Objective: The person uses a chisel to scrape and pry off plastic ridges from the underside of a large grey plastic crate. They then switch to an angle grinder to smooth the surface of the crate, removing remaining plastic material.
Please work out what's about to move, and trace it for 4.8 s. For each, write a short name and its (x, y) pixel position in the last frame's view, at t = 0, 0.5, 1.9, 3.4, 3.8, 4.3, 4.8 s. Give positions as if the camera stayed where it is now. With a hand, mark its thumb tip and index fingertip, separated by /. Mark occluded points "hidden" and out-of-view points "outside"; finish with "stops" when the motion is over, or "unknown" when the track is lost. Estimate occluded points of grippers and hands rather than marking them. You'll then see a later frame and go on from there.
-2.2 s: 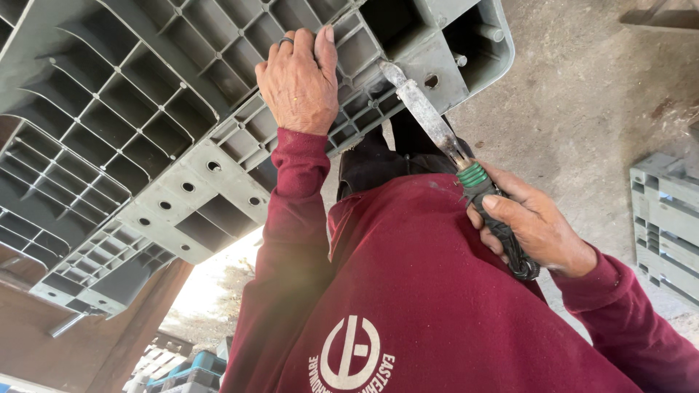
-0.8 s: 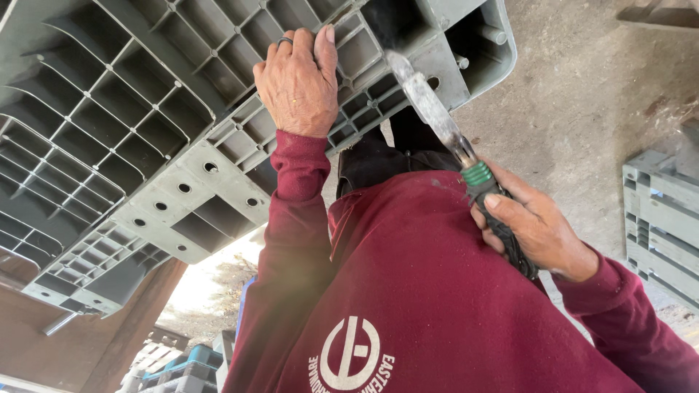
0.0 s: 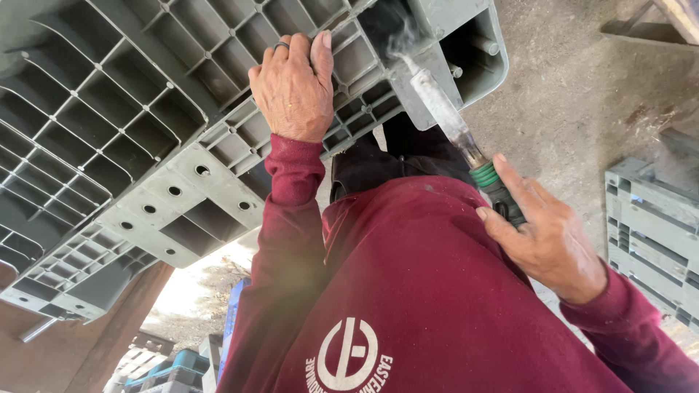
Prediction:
green-handled soldering iron with flat chisel blade: (474, 155) (491, 138) (479, 158) (467, 92) (469, 79) (512, 71) (486, 83)
left hand: (325, 33)/(308, 57) (324, 34)/(307, 56) (322, 37)/(309, 45) (306, 25)/(303, 49) (297, 26)/(295, 51) (297, 27)/(294, 46) (325, 21)/(320, 34)
right hand: (485, 215)/(497, 156) (541, 195)/(511, 161) (515, 227)/(506, 180) (504, 125)/(475, 96) (512, 111)/(481, 86) (547, 132)/(544, 58) (522, 139)/(516, 89)

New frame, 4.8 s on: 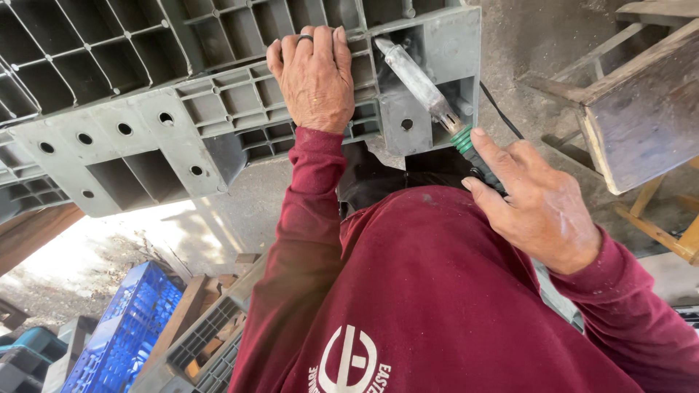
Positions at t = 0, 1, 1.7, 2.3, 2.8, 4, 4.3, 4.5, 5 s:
green-handled soldering iron with flat chisel blade: (455, 130) (449, 123) (467, 132) (447, 121) (465, 119) (443, 135) (409, 172) (371, 179) (309, 200)
left hand: (340, 28)/(330, 38) (340, 28)/(332, 40) (340, 26)/(331, 37) (334, 29)/(326, 31) (316, 31)/(308, 13) (313, 34)/(300, 10) (308, 120)/(297, 103) (284, 158)/(288, 144) (234, 183)/(255, 167)
right hand: (470, 186)/(477, 142) (468, 188)/(474, 134) (484, 193)/(497, 142) (471, 186)/(476, 142) (489, 181)/(491, 136) (452, 196)/(469, 145) (407, 236)/(414, 195) (377, 241)/(385, 206) (328, 258)/(330, 218)

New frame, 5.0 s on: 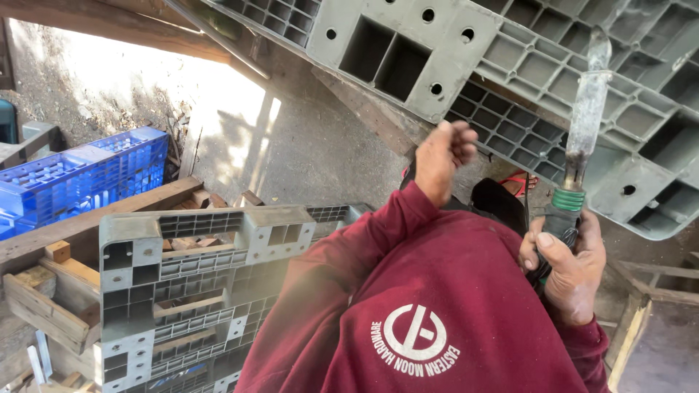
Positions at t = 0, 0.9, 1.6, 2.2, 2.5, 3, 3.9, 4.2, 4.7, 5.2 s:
green-handled soldering iron with flat chisel blade: (573, 178) (590, 148) outside outside outside outside hidden hidden hidden hidden
left hand: (448, 124)/(471, 127) (540, 206)/(535, 201) outside outside outside outside unknown
right hand: (543, 234)/(559, 207) (551, 206)/(565, 191) outside outside outside outside unknown

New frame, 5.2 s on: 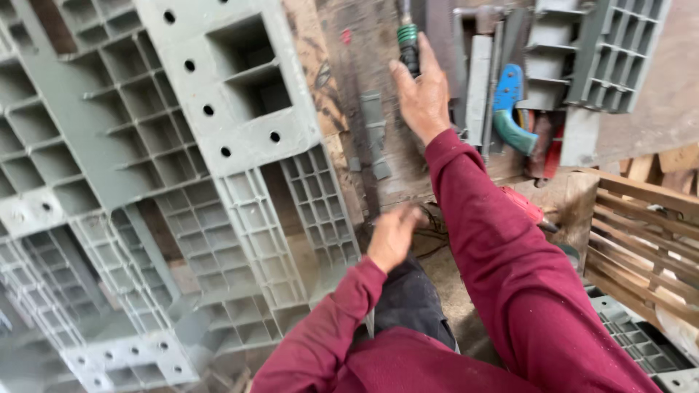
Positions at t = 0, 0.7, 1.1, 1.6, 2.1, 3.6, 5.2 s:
green-handled soldering iron with flat chisel blade: (406, 24) (365, 52) (320, 146) hidden hidden hidden hidden
orange and black angle grinder with yellow cord: (521, 283) (521, 283) (521, 283) (521, 283) (546, 237) outside outside
left hand: (421, 211)/(426, 199) (368, 185)/(363, 172) (352, 251)/(348, 216) (423, 315)/(418, 288) (505, 298)/(496, 280) (244, 361)/(246, 356) outside
right hand: (396, 65)/(425, 32) (373, 106)/(377, 77) (363, 231)/(355, 195) (408, 262)/(397, 244) (525, 244)/(528, 247) outside outside

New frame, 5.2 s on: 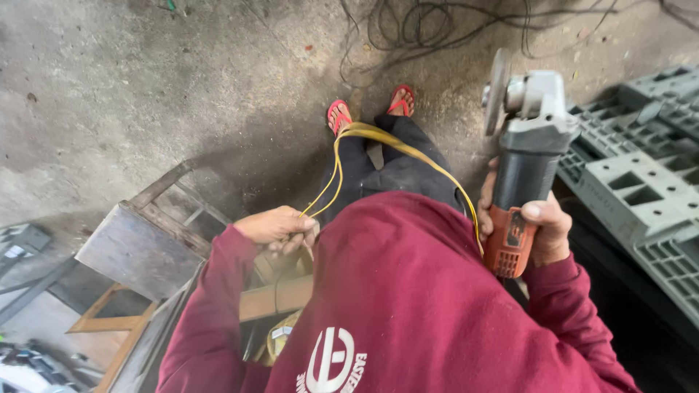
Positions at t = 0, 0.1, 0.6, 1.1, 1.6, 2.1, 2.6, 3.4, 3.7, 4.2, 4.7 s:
orange and black angle grinder with yellow cord: (524, 169) (498, 174) (513, 110) (496, 4) outside outside outside outside outside outside outside
left hand: (305, 227)/(303, 244) (290, 255)/(293, 269) (313, 144)/(334, 121) (376, 161)/(377, 82) outside outside outside outside outside outside outside
right hand: (534, 213)/(495, 168) (503, 209)/(473, 166) (476, 183)/(495, 123) (452, 79)/outside outside outside outside outside outside outside outside

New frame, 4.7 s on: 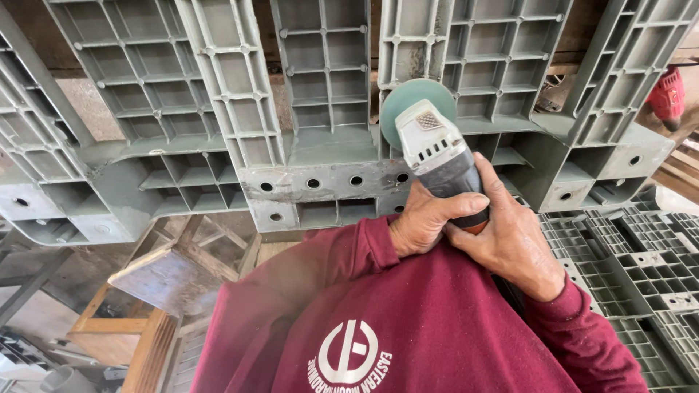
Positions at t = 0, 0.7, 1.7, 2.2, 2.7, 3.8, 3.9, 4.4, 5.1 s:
orange and black angle grinder with yellow cord: (446, 169) (449, 141) (462, 142) (514, 41) (547, 9) outside outside outside outside
left hand: (477, 201)/(475, 170) (483, 175)/(481, 146) (502, 172)/(496, 141) (566, 74)/(556, 37) (615, 26)/(597, 6) (540, 20)/outside (542, 21)/outside (542, 18)/outside (571, 7)/outside
right hand: (449, 230)/(484, 152) (450, 209)/(486, 126) (467, 206)/(504, 123) (524, 124)/(565, 8) (560, 99)/outside (505, 91)/outside (503, 91)/outside (500, 87)/outside (522, 85)/outside

